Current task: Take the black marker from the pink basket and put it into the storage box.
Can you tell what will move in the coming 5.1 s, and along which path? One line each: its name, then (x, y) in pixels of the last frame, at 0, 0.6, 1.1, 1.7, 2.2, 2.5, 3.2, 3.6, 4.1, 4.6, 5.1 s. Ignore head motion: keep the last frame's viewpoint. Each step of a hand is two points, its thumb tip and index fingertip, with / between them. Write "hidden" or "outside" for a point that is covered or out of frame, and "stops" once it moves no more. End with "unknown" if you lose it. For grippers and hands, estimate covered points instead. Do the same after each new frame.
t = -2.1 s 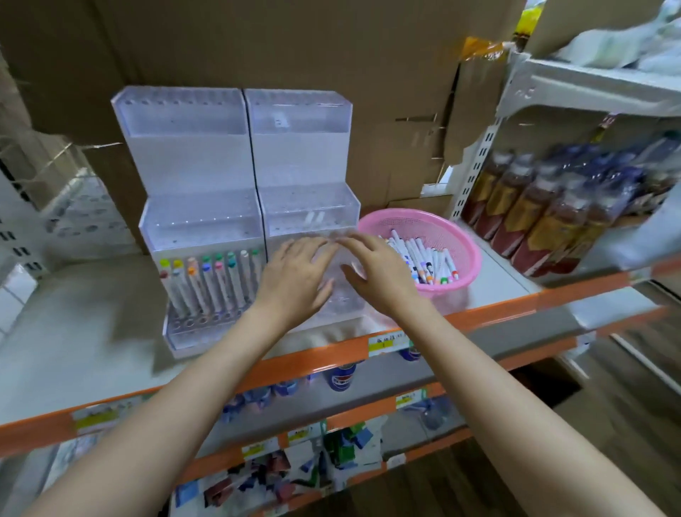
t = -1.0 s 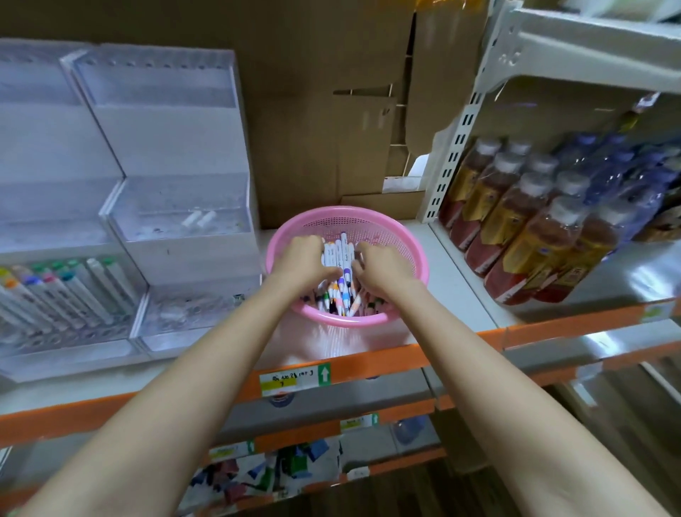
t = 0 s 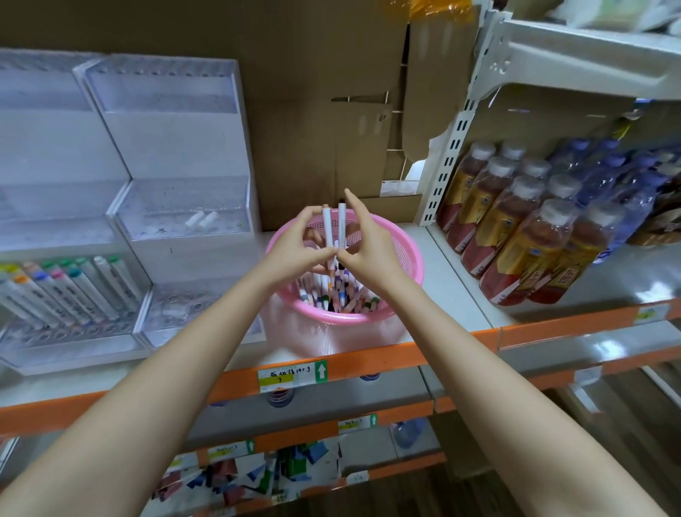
white marker with tan cap: (329, 235) (210, 230) (60, 246) (75, 272) (70, 286) (75, 296) hidden hidden hidden hidden hidden
white marker with black cap: (342, 229) (235, 224) (101, 243) (106, 253) (111, 260) (111, 267) (105, 274) (103, 276) (118, 288) (123, 293) (124, 290)
left hand: (336, 249)/(335, 210) (224, 239)/(205, 183) (75, 245)/(46, 191) (84, 254)/(65, 237) (76, 248)/(74, 243) (91, 268)/(83, 267) (72, 281)/(84, 269) (68, 299)/(86, 264) (67, 300)/(87, 262) (64, 298)/(87, 263) (66, 294)/(88, 262)
right hand: (339, 249)/(346, 189) (237, 235)/(227, 172) (91, 250)/(88, 190) (101, 246)/(104, 210) (111, 253)/(111, 223) (114, 263)/(109, 231) (107, 265)/(100, 238) (101, 266)/(100, 240) (125, 281)/(112, 261) (132, 289)/(125, 269) (115, 282)/(114, 254)

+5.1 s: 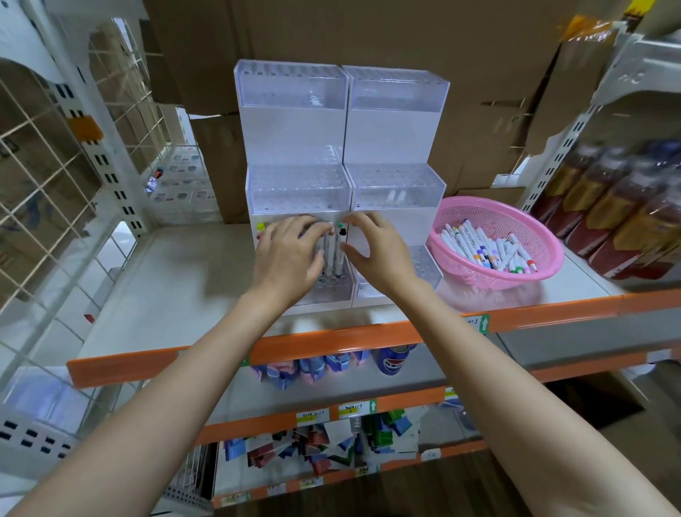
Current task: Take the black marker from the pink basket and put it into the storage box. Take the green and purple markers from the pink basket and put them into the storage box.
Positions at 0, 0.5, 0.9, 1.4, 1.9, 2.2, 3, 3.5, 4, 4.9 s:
white marker with green cap: hidden hidden hidden hidden hidden (466, 235) (478, 214) (491, 197) (404, 210) (264, 244)
white marker with purple cap: hidden hidden hidden hidden hidden (483, 239) (493, 217) (503, 203) (421, 212) (293, 233)
left hand: (318, 249)/(326, 226) (408, 268)/(407, 235) (482, 253)/(476, 244) (460, 240)/(457, 239) (471, 239)/(457, 244) (477, 246)/(461, 252) (477, 215)/(479, 195) (487, 192)/(496, 163) (403, 203)/(406, 171) (270, 233)/(264, 205)
right hand: (344, 243)/(343, 221) (428, 253)/(436, 226) (488, 244)/(491, 226) (487, 243)/(469, 232) (482, 239)/(477, 238) (479, 243)/(477, 227) (492, 221)/(493, 192) (502, 207)/(509, 172) (417, 213)/(419, 178) (287, 232)/(290, 197)

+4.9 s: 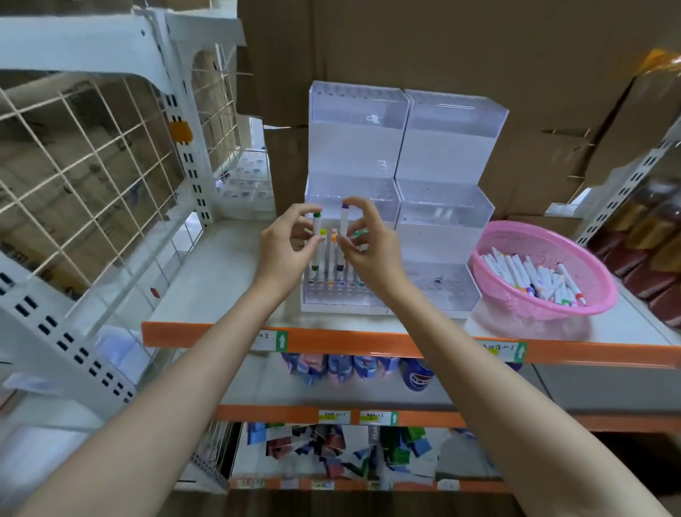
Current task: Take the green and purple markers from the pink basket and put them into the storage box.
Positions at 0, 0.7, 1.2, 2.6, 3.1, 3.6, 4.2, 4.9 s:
white marker with green cap: (316, 243) (312, 254) (311, 264) stops
white marker with purple cap: (343, 237) (327, 232) (324, 245) (321, 265) stops
left hand: (322, 234)/(321, 209) (314, 247)/(314, 230) (309, 260)/(312, 247) (297, 269)/(311, 238) (297, 271)/(308, 240) (295, 269)/(307, 240) (298, 262)/(308, 237) (341, 262)/(346, 239)
right hand: (337, 235)/(344, 204) (323, 235)/(327, 205) (324, 245)/(325, 217) (322, 247)/(327, 243) (326, 249)/(329, 244) (320, 249)/(331, 245) (330, 254)/(331, 240) (355, 258)/(352, 223)

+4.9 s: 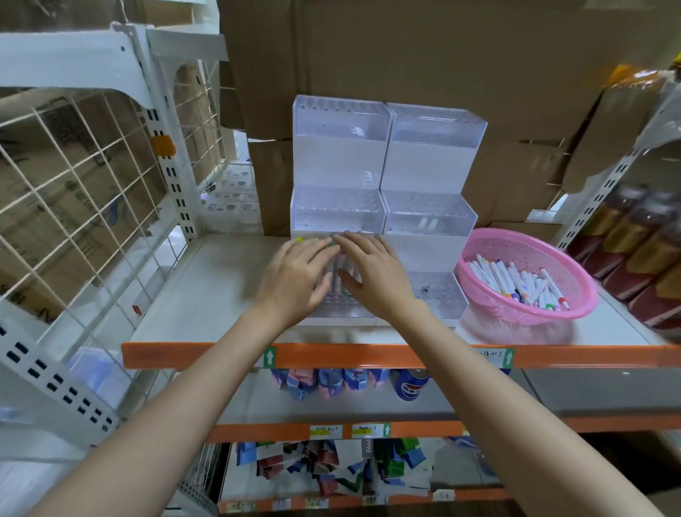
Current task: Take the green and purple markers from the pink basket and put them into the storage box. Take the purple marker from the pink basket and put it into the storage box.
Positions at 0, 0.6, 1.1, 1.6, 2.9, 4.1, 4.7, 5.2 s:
white marker with violet cap: hidden hidden hidden hidden (510, 247) (351, 234) (319, 248) (319, 264)
white marker with purple cap: hidden hidden hidden hidden (517, 250) (371, 233) (334, 244) (335, 249)
left hand: (327, 274)/(332, 251) (492, 276)/(485, 256) (482, 272)/(480, 272) (490, 268)/(480, 260) (509, 250)/(518, 225) (354, 231)/(357, 200) (324, 244)/(324, 220) (324, 247)/(324, 235)
right hand: (341, 270)/(337, 234) (505, 271)/(500, 246) (517, 279)/(508, 274) (508, 279)/(522, 278) (522, 252)/(524, 223) (371, 239)/(376, 202) (332, 245)/(334, 214) (332, 244)/(337, 222)

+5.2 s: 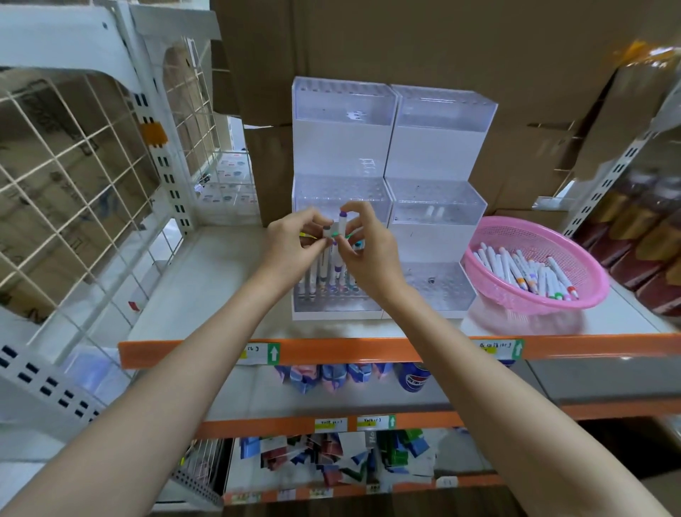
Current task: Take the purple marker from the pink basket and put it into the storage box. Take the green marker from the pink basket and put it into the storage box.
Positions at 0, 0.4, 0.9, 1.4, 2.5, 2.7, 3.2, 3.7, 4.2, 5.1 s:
white marker with violet cap: (325, 257) (313, 265) (313, 271) (312, 274) hidden hidden hidden (326, 271) stops
white marker with purple cap: (340, 241) (335, 249) (337, 254) (336, 257) (334, 272) stops
left hand: (329, 239)/(329, 226) (326, 245)/(323, 240) (330, 257)/(325, 249) (323, 260)/(322, 250) (307, 266)/(318, 243) (312, 268)/(322, 237) (323, 262)/(326, 245) (440, 275)/(435, 250) (528, 265)/(522, 246) (503, 265)/(492, 259)
right hand: (337, 235)/(342, 212) (332, 241)/(336, 221) (336, 246)/(339, 226) (334, 248)/(339, 229) (338, 252)/(342, 247) (338, 251)/(337, 241) (342, 248)/(344, 244) (455, 254)/(451, 232) (537, 270)/(532, 250) (533, 267)/(536, 268)

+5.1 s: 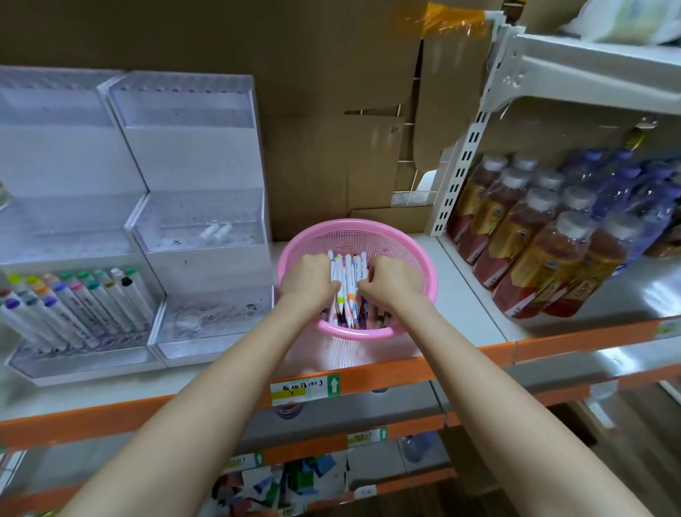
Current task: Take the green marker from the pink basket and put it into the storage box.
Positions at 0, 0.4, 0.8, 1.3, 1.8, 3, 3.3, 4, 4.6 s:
white marker with gray cap: hidden (332, 268) (330, 258) (332, 253) (318, 244) (26, 266) (47, 276) (60, 294) (55, 310)
white marker with orange cap: hidden (359, 266) (354, 272) (359, 257) (355, 245) (79, 274) (75, 273) (75, 279) (76, 281)
left hand: (335, 279)/(326, 272) (333, 273)/(329, 269) (333, 270)/(329, 235) (336, 266)/(337, 224) (323, 254)/(321, 208) (41, 271)/(12, 219) (59, 281)/(42, 233) (69, 292)/(54, 264) (59, 286)/(49, 272)
right hand: (368, 279)/(370, 280) (365, 274)/(364, 272) (354, 284)/(351, 271) (358, 274)/(357, 229) (350, 264)/(357, 216) (79, 287)/(65, 234) (72, 283)/(66, 236) (78, 285)/(66, 248) (74, 286)/(66, 249)

